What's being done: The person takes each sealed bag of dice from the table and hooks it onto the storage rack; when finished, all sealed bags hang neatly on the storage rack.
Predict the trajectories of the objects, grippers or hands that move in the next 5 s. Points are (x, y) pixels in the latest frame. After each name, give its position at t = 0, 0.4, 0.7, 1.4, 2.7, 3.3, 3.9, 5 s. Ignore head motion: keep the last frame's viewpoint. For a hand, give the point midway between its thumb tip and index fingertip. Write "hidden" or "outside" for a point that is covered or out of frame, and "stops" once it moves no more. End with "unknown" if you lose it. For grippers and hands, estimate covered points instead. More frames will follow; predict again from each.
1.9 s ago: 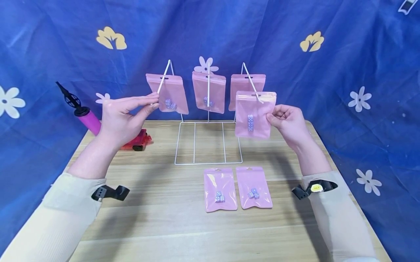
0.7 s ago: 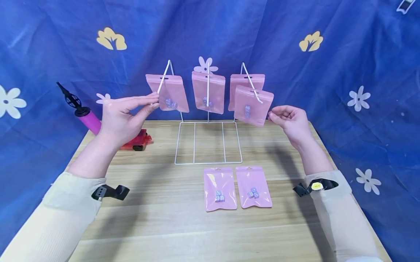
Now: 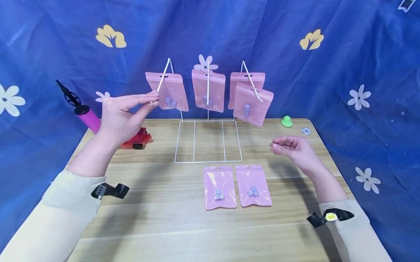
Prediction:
pink sealed bag of dice: (253, 186) (253, 186) (253, 186) (254, 184) (246, 152) (216, 132) (208, 123) (208, 109)
right hand: (263, 145) (260, 167) (259, 177) (254, 183) (249, 155) (222, 136) (213, 127) (212, 115)

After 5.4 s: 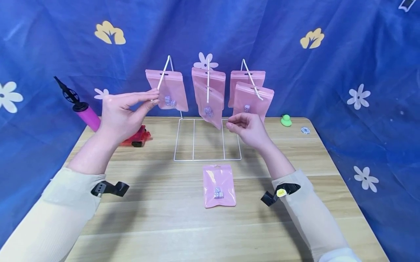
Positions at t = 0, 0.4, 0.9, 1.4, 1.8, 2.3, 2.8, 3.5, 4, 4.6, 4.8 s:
pink sealed bag of dice: (219, 186) (219, 186) (219, 186) (219, 186) (220, 185) (230, 164) (229, 146) (174, 129) (155, 121) (161, 111) (162, 108)
left hand: (146, 97) (146, 98) (146, 98) (145, 98) (145, 97) (144, 95) (136, 97) (102, 116) (92, 127) (105, 128) (114, 128)
right hand: (216, 124) (223, 145) (227, 167) (221, 181) (221, 179) (231, 166) (233, 149) (182, 132) (161, 121) (164, 111) (164, 108)

